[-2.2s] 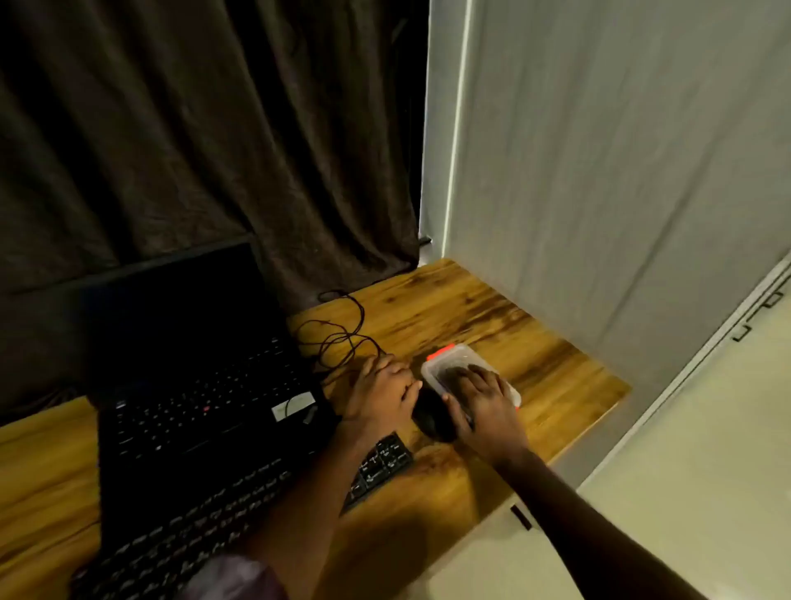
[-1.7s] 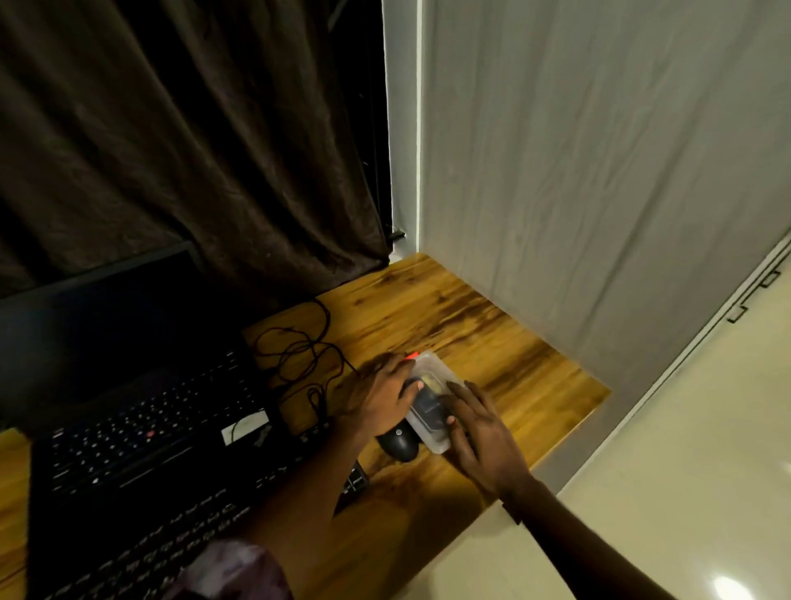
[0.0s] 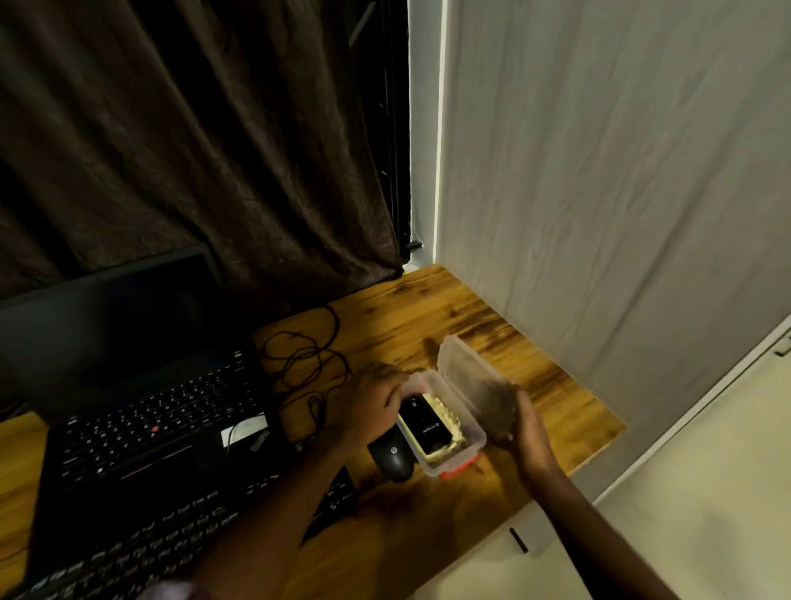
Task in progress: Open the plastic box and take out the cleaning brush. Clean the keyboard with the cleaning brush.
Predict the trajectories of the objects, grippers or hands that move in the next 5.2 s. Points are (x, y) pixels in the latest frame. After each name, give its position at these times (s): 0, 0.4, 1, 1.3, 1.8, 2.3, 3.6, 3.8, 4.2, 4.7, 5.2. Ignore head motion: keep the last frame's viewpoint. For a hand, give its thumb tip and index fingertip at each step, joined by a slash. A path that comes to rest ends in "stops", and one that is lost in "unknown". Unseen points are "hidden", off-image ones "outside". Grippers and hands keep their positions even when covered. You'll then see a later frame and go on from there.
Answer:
clear plastic box with red latches: (442, 423) (448, 426) (421, 431) outside stops
black cleaning brush: (425, 423) (426, 416) (427, 406) (339, 401) (181, 509) outside outside outside outside outside outside
right hand: (513, 380)/(488, 382) (535, 408)/(513, 413) (491, 385)/(496, 372) (367, 396)/(369, 374) (205, 522)/(205, 504) outside outside outside outside outside outside

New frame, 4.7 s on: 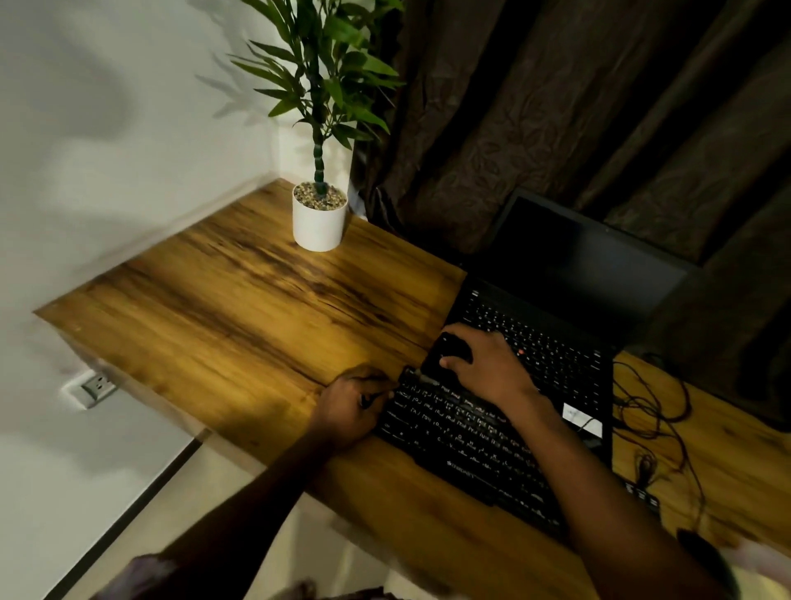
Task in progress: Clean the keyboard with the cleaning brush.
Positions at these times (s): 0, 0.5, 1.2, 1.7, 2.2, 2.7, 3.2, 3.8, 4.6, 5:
black cleaning brush: (445, 355) (452, 360) (452, 360) (471, 370) (492, 381) (512, 390) (533, 401) (538, 404) (581, 430) (562, 417)
right hand: (443, 360)/(439, 331) (446, 362)/(451, 330) (450, 363)/(457, 331) (466, 375)/(471, 343) (485, 382)/(489, 353) (509, 392)/(511, 368) (532, 407)/(531, 378) (541, 411)/(537, 382) (587, 436)/(585, 405) (565, 421)/(563, 391)

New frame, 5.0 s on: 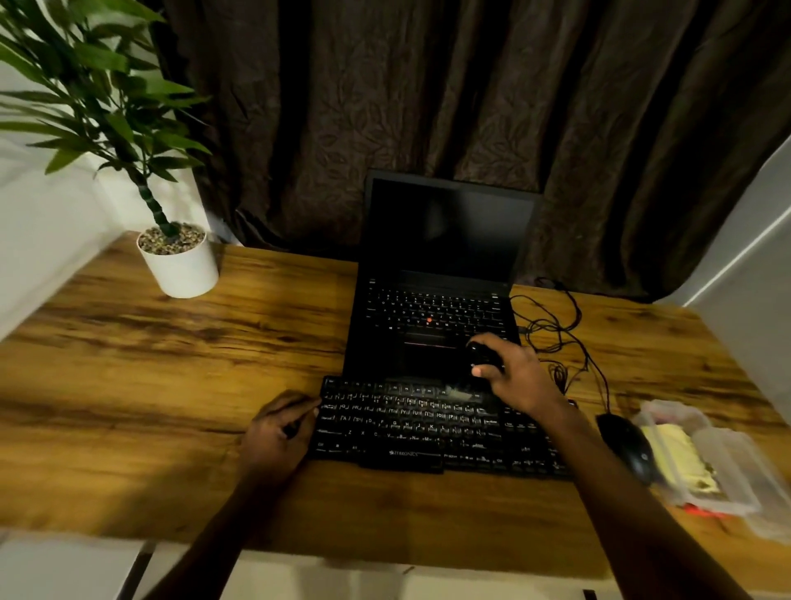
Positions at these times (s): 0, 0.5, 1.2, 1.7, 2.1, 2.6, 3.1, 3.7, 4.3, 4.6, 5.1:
black cleaning brush: (475, 366) (455, 365) (455, 367) (441, 365) (411, 364) (395, 361) (371, 359) (357, 356) (356, 353) (340, 361) (334, 370)
right hand: (478, 369)/(468, 343) (454, 369)/(445, 341) (459, 371)/(448, 341) (445, 370)/(434, 340) (418, 365)/(408, 336) (396, 363)/(386, 335) (375, 361)/(363, 332) (357, 355)/(346, 328) (349, 355)/(343, 323) (334, 367)/(329, 334) (333, 371)/(323, 342)

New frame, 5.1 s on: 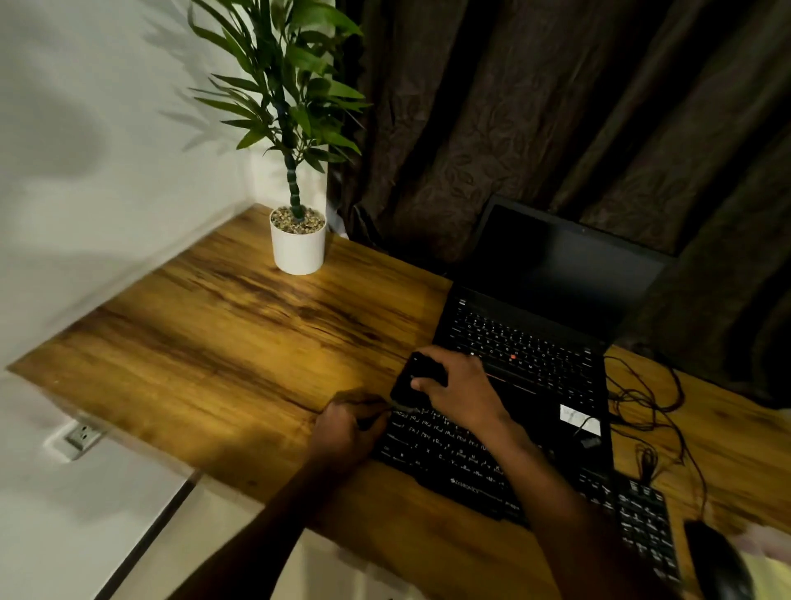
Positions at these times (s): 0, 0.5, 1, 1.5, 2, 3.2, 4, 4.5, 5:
black cleaning brush: (417, 381) (431, 383) (448, 393) (467, 404) (483, 404) (508, 418) (558, 437) (582, 452) (587, 456)
right hand: (415, 382)/(412, 352) (429, 384)/(429, 353) (449, 392)/(448, 363) (472, 405)/(471, 375) (480, 408)/(479, 376) (512, 424)/(509, 388) (564, 442)/(559, 410) (592, 456)/(590, 422) (594, 460)/(593, 424)

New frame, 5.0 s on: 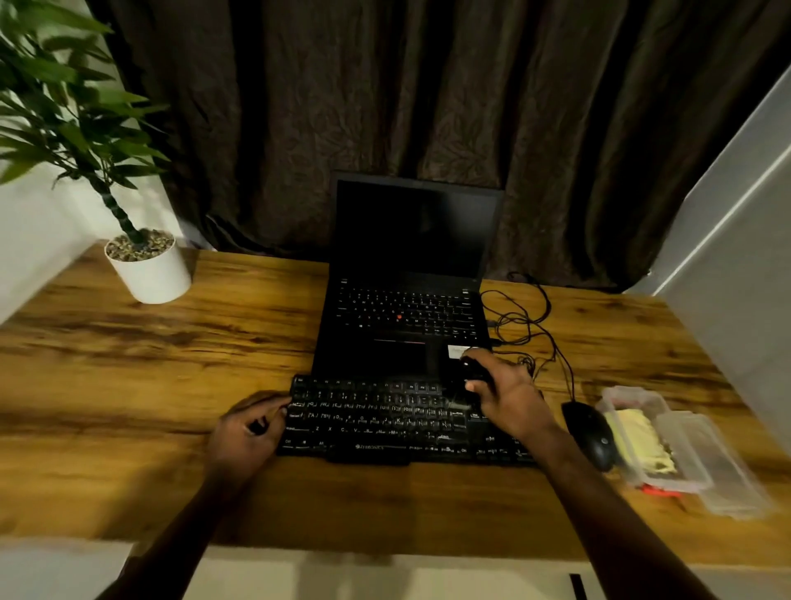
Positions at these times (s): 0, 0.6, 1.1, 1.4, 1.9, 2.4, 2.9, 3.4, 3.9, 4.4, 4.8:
black cleaning brush: (463, 381) (444, 377) (440, 377) (395, 376) (381, 375) (347, 370) (310, 370) (315, 379) (313, 380) stops
right hand: (470, 382)/(461, 352) (449, 378)/(441, 349) (446, 380)/(437, 350) (398, 377)/(390, 346) (382, 377)/(376, 343) (346, 367)/(342, 337) (303, 372)/(302, 339) (314, 382)/(309, 350) (314, 380)/(306, 351) (310, 381)/(303, 348) (305, 383)/(301, 347)

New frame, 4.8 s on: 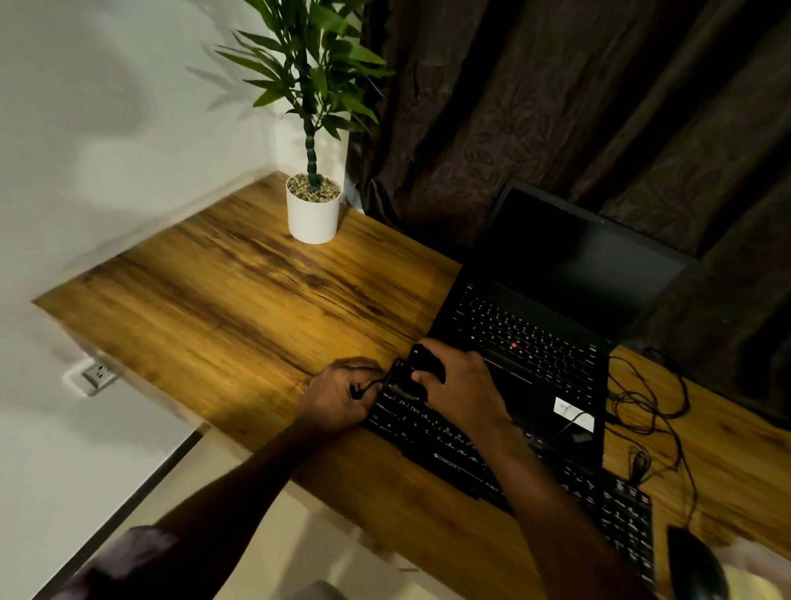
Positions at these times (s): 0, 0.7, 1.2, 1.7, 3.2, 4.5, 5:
black cleaning brush: (418, 371) (427, 372) (425, 373) (435, 382) (500, 410) (560, 448) (589, 465)
right hand: (415, 373)/(422, 337) (420, 373)/(431, 339) (419, 376)/(428, 341) (433, 380)/(441, 347) (503, 416)/(507, 379) (563, 453)/(565, 417) (588, 465)/(599, 427)

